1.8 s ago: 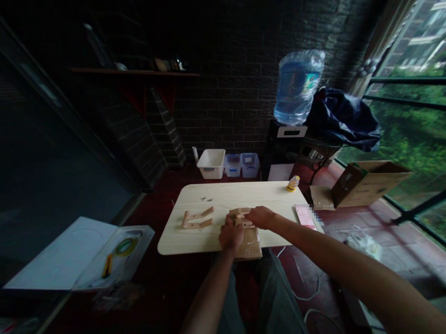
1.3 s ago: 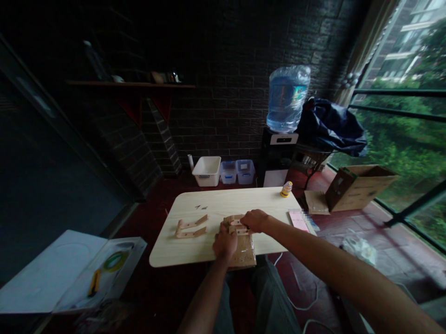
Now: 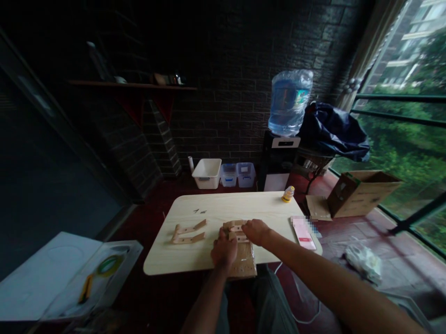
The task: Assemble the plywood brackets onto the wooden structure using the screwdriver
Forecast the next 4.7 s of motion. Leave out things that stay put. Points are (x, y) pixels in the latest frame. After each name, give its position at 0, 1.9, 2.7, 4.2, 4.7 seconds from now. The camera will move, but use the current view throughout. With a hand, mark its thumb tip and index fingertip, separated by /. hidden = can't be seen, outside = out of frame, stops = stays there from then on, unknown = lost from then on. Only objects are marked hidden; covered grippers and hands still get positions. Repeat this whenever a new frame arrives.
right hand: (248, 233)/(246, 233) (251, 234)/(246, 223) stops

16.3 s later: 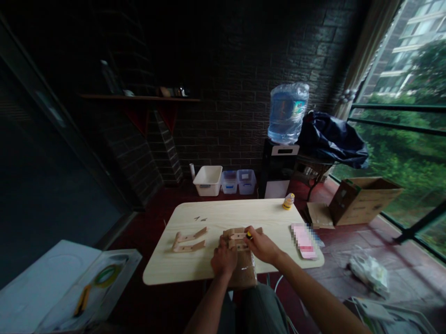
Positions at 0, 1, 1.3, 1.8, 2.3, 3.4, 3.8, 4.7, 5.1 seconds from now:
yellow and black screwdriver: (249, 236) (247, 236) (245, 236) (248, 237) (268, 239) (268, 264) (274, 264) (273, 259) (274, 259)
left hand: (232, 246)/(223, 237) (232, 244)/(223, 237) (232, 245)/(223, 238) (231, 246)/(222, 238) (230, 245)/(221, 239) (236, 247)/(230, 244) (242, 256)/(235, 244) (239, 254)/(234, 248) (240, 247)/(236, 240)
right hand: (246, 241)/(245, 235) (247, 241)/(246, 237) (244, 242)/(243, 239) (245, 242)/(245, 237) (264, 240)/(264, 239) (273, 268)/(271, 264) (277, 266)/(274, 263) (276, 258)/(273, 257) (277, 259)/(274, 255)

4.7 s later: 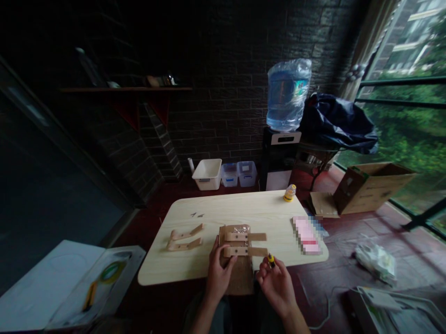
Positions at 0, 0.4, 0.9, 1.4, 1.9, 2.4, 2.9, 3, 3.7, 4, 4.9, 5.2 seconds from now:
yellow and black screwdriver: (271, 261) (272, 261) (278, 262) (276, 260) (265, 257) (269, 255) (266, 253) (267, 254) (275, 255) (278, 255) (275, 240) (275, 233)
wooden block with attached brackets: (236, 258) (238, 248) (240, 245) (242, 242) (238, 246) stops
curved plywood bracket: (185, 247) (185, 247) (185, 247) (185, 247) (185, 247) (185, 247) (183, 247) (184, 249) (242, 257) (246, 254) (247, 248) (247, 240)
left hand: (233, 255)/(228, 248) (234, 248)/(230, 240) (237, 247)/(233, 237) (239, 244)/(234, 233) (225, 247)/(224, 237) (163, 241)/(156, 243) (169, 247)/(166, 252) (171, 249)/(167, 256) (227, 253)/(226, 245) (238, 259)/(233, 251) (235, 254)/(236, 247) (233, 243)/(232, 236)
right hand: (274, 260)/(271, 258) (275, 261)/(272, 256) (280, 264)/(277, 260) (280, 267)/(276, 263) (270, 264)/(267, 258) (274, 260)/(271, 263) (269, 259)/(267, 258) (268, 259)/(267, 258) unknown

